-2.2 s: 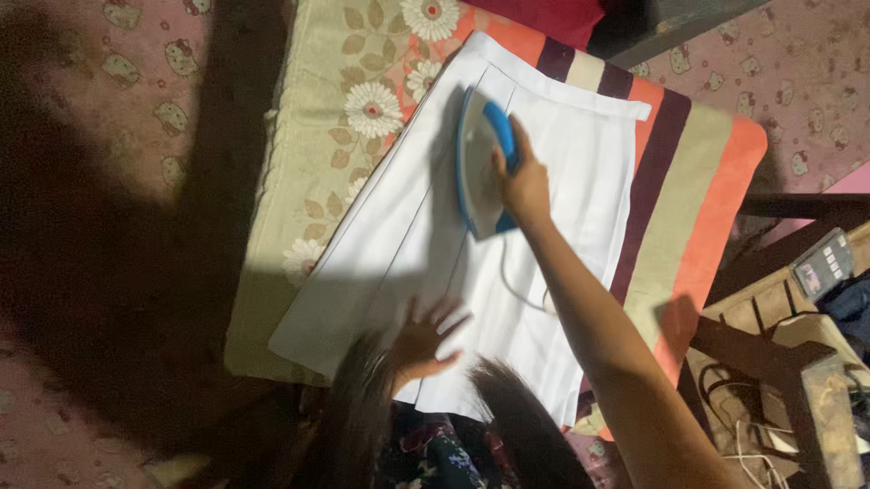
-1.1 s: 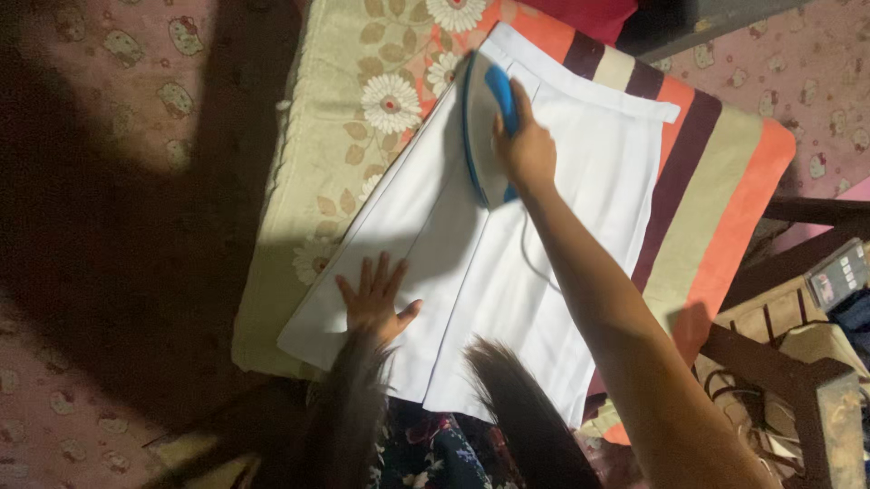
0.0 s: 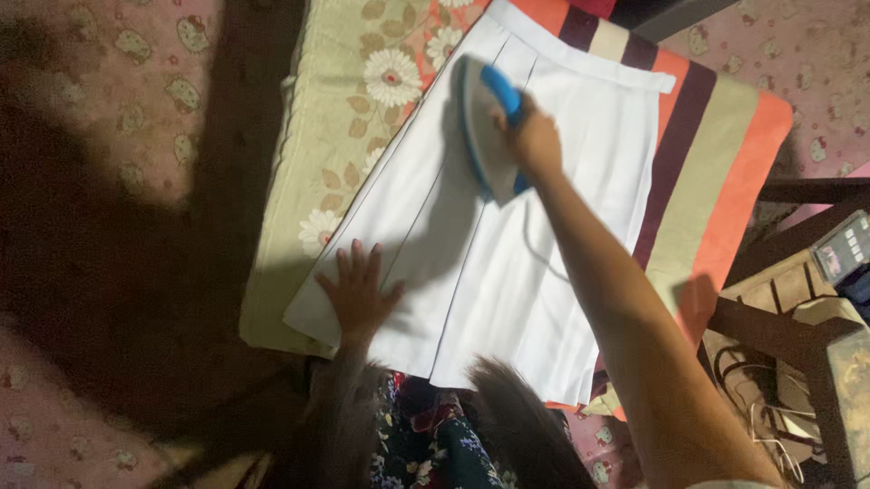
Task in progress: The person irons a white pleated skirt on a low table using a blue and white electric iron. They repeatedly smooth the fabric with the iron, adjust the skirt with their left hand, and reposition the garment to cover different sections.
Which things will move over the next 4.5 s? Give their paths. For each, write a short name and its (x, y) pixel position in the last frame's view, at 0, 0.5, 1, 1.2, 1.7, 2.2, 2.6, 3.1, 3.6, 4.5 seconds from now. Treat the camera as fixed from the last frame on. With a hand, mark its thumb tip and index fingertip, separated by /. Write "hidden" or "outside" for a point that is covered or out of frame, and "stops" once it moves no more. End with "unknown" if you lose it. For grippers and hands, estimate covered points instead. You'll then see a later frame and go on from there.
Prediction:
blue and white electric iron: (492, 130) (525, 130) (514, 218) (569, 154) (531, 242) (527, 174) (528, 147) (662, 223) (659, 256) (620, 283)
left hand: (407, 284)/(375, 244) (412, 279)/(381, 239) (440, 344)/(427, 320) (449, 338)/(433, 334) (447, 376)/(429, 378) (434, 374)/(423, 376) (433, 368)/(425, 365) (439, 374)/(434, 378) (563, 330)/(569, 313) (595, 313)/(598, 300)
right hand: (490, 111)/(518, 87) (535, 121)/(560, 97) (522, 207)/(539, 177) (578, 147)/(601, 129) (535, 235)/(561, 200) (534, 171)/(568, 139) (534, 140)/(568, 106) (682, 209)/(687, 203) (663, 276)/(671, 268) (623, 297)/(626, 298)

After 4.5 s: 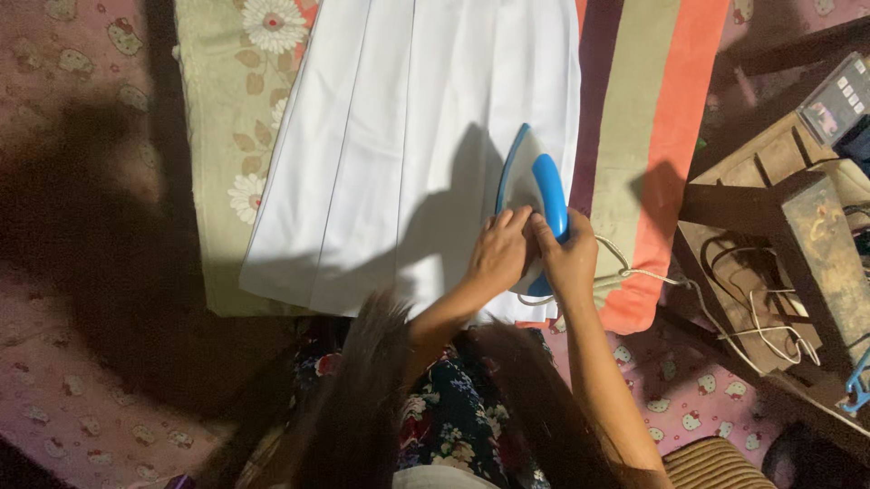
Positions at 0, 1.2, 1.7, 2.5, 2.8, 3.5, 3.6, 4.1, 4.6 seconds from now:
blue and white electric iron: (534, 204) (514, 212) (508, 217) (473, 226) (471, 233) (437, 244) (435, 245) (427, 124) (417, 142)
left hand: (523, 242)/(527, 228) (508, 244)/(505, 228) (506, 256)/(498, 234) (472, 250)/(470, 241) (471, 263)/(459, 265) (442, 282)/(432, 284) (446, 282)/(432, 286) (383, 306)/(360, 282) (394, 313)/(349, 280)
right hand: (536, 217)/(549, 219) (511, 227)/(532, 223) (506, 232)/(526, 226) (476, 238)/(493, 227) (467, 245)/(487, 237) (439, 263)/(449, 253) (436, 264)/(448, 253) (438, 124)/(457, 104) (412, 148)/(443, 135)

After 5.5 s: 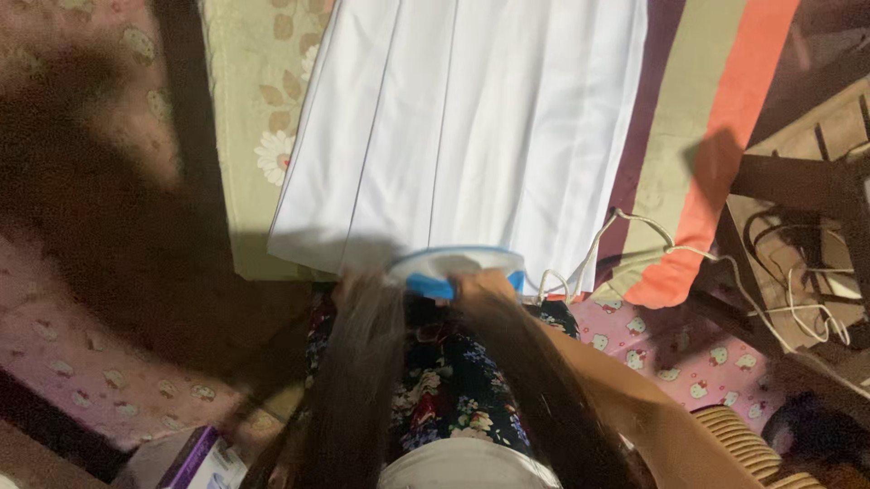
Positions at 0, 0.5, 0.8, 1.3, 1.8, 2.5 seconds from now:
blue and white electric iron: (455, 272) (753, 67) (777, 47) (768, 35) outside outside
left hand: (374, 268)/(364, 271) (326, 223)/(285, 225) (406, 104)/(378, 68) unknown
right hand: (452, 292)/(455, 275) (702, 120)/(726, 104) (720, 90)/(756, 71) (713, 90)/(735, 82) (702, 115)/(746, 102) (571, 5)/outside

